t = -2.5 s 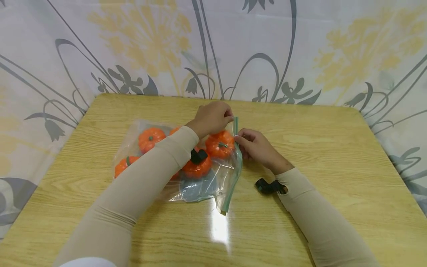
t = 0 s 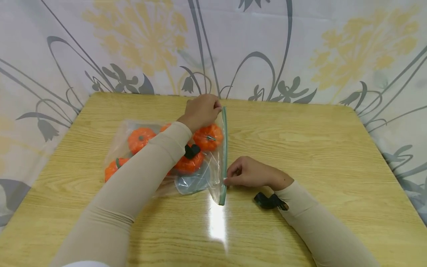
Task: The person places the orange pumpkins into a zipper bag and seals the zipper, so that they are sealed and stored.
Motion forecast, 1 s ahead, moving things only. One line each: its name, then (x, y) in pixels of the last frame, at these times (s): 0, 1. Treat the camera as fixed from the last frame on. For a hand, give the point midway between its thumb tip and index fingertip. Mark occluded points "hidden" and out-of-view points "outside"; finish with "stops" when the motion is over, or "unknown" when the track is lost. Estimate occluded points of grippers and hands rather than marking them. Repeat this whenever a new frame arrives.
right hand: (230, 184) (231, 195)

